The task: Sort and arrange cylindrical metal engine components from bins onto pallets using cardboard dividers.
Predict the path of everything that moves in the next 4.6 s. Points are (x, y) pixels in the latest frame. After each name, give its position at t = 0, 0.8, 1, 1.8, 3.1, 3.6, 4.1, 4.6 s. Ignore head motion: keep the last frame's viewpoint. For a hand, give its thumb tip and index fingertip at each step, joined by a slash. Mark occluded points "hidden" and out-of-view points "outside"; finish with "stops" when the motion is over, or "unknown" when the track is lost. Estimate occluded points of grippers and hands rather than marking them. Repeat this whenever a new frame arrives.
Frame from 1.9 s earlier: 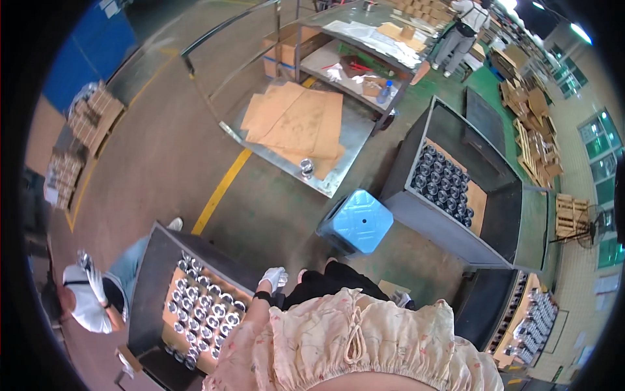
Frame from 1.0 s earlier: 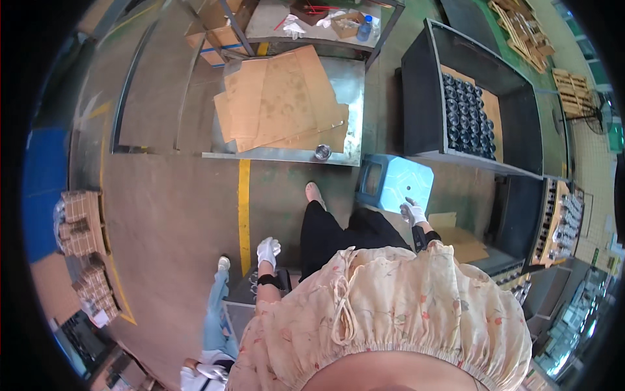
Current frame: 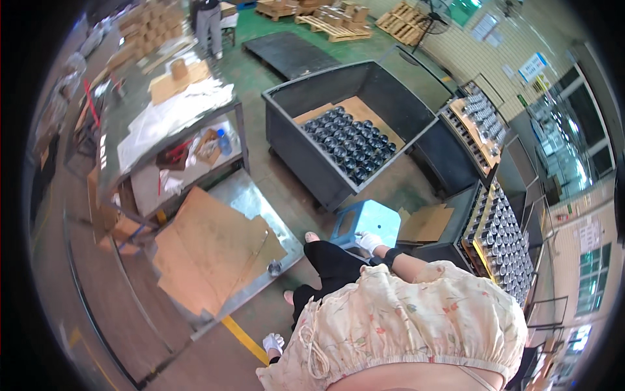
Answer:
orange divider board with dark smudge: hidden (214, 83) (214, 83) (213, 90) (246, 85) (244, 81) (243, 89) (262, 75)
orange divider board: hidden hidden hidden (214, 93) (250, 97) (247, 91) (249, 97) (272, 91)
left hand: (274, 331)/(273, 333) (232, 263)/(230, 270) (232, 246)/(231, 256) (252, 142)/(257, 152) (246, 115)/(252, 117) (248, 118)/(253, 121) (244, 122)/(252, 123) (265, 116)/(271, 120)
right hand: (355, 239)/(354, 233) (252, 94)/(246, 98) (250, 84)/(247, 91) (221, 105)/(227, 112) (275, 110)/(278, 115) (252, 60)/(257, 60) (240, 69)/(248, 74) (307, 53)/(304, 50)

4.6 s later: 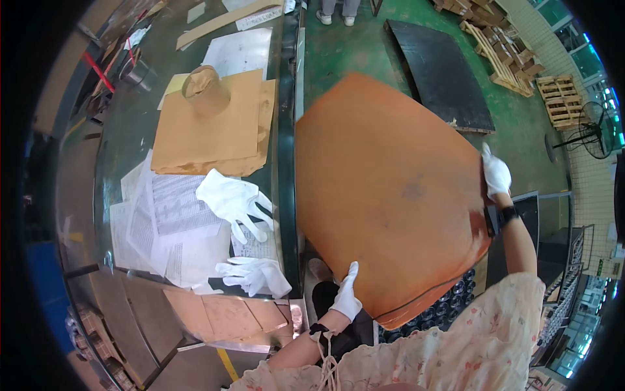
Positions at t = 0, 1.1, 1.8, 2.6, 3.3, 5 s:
orange divider board with dark smudge: (391, 200) outside outside outside hidden outside
orange divider board: (394, 205) outside outside outside outside outside
left hand: (352, 265)/(360, 264) outside outside outside outside outside
right hand: (487, 160)/(486, 145) outside outside outside unknown

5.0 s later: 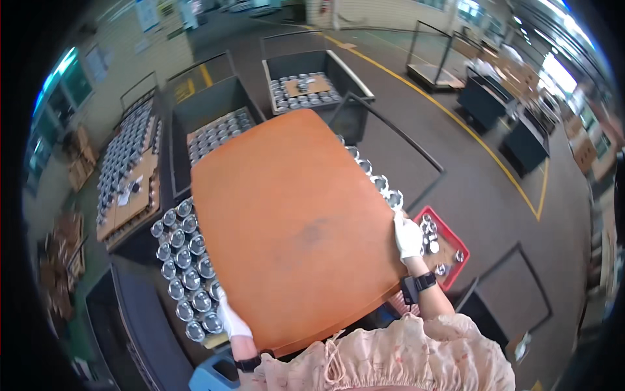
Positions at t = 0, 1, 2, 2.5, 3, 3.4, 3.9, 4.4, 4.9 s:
orange divider board with dark smudge: (298, 230) (325, 196) (225, 258) (217, 267) (230, 263) (227, 263) stops
orange divider board: (301, 236) (329, 198) (314, 204) (314, 204) (314, 204) (314, 204) (328, 208) (333, 199) (323, 198)
left hand: (218, 293)/(231, 286) (295, 239)/(292, 245) (169, 314)/(176, 311) (175, 319)/(178, 317) (187, 314)/(184, 316) (185, 314)/(183, 316) (297, 296)/(297, 297) (323, 291)/(332, 293) (307, 296)/(314, 293)
right hand: (398, 213)/(395, 226) (406, 171)/(411, 183) (315, 229)/(321, 241) (292, 252)/(300, 262) (298, 268)/(307, 270) (302, 266)/(307, 264) (413, 216)/(423, 213) (403, 190)/(404, 197) (402, 185)/(402, 193)

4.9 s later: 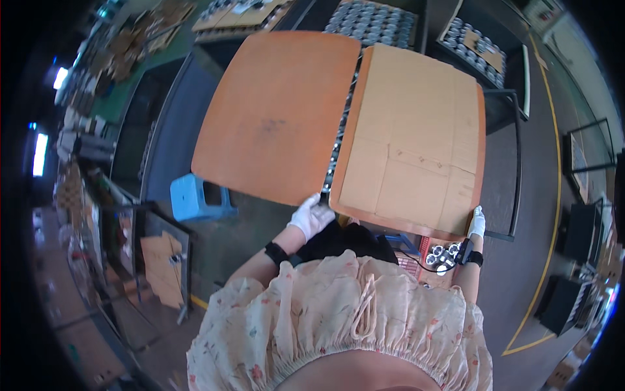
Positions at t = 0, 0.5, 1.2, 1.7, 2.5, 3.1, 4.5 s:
orange divider board with dark smudge: (278, 115) (275, 118) (265, 125) (243, 131) (192, 127) (147, 155) (147, 155)
orange divider board: (412, 140) (411, 140) (420, 138) (388, 132) stops
creased cardboard sheet: (414, 138) (410, 137) (420, 137) (386, 129) stops
left hand: (318, 197)/(326, 201) (312, 194)/(312, 189) (266, 194)/(271, 190) (204, 171)/(211, 167) (215, 159)/(223, 158) (230, 233)/(231, 235) (222, 277)/(225, 277)
right hand: (477, 204)/(471, 209) (477, 202)/(471, 206) (481, 196)/(483, 199) (370, 184)/(380, 177) (346, 202)/(340, 205) (287, 214)/(286, 219) (185, 220)/(189, 222)

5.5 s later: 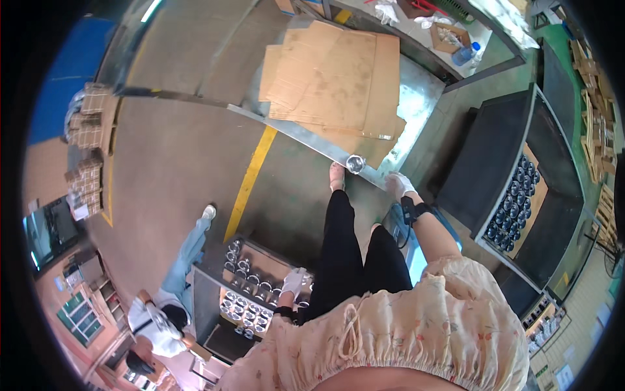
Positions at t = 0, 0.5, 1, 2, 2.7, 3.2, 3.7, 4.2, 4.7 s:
stained cardboard sheet: (337, 83) (340, 86) (323, 82) (503, 355) outside outside (421, 388) stops
left hand: (302, 271)/(300, 274) (271, 245)/(270, 249) (266, 232)/(269, 237) (383, 167)/(381, 164) (494, 331)/(498, 324) (445, 385)/(450, 381) (429, 368)/(438, 362) (430, 370)/(441, 366) outside/(410, 389)
right hand: (384, 178)/(382, 174) (363, 134)/(367, 135) (357, 127)/(358, 129) (455, 373)/(456, 353) outside outside (378, 390)/(378, 388) outside outside

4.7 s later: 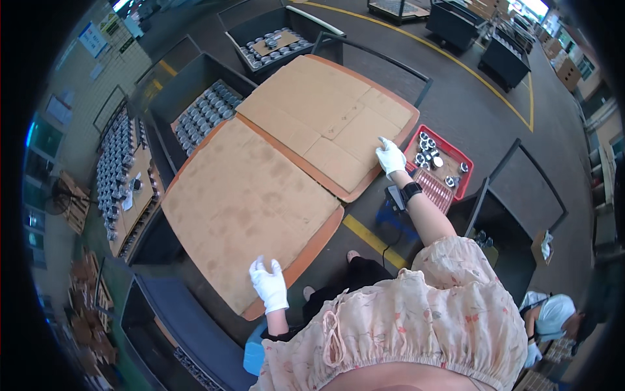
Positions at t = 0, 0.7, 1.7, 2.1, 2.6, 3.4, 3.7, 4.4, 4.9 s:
pair of metal pistons: hidden hidden (480, 280) (451, 273) (452, 274) (386, 263) (274, 301) (225, 278) (227, 279)
pair of metal pistons: hidden hidden (452, 292) (449, 292) (443, 297) (460, 271) (397, 241) (237, 257) (239, 261)
left hand: (273, 263)/(260, 259) (354, 230)/(351, 225) (461, 268)/(461, 267) (441, 275)/(446, 278) (443, 277)/(450, 275) (393, 270)/(380, 268) (278, 302)/(276, 295) (227, 274)/(223, 272) (228, 276)/(226, 272)
right hand: (381, 148)/(381, 139) (398, 253)/(395, 256) (435, 302)/(436, 303) (444, 286)/(442, 291) (437, 293)/(437, 296) (460, 279)/(460, 271) (410, 245)/(400, 234) (241, 252)/(246, 248) (244, 260)/(245, 254)

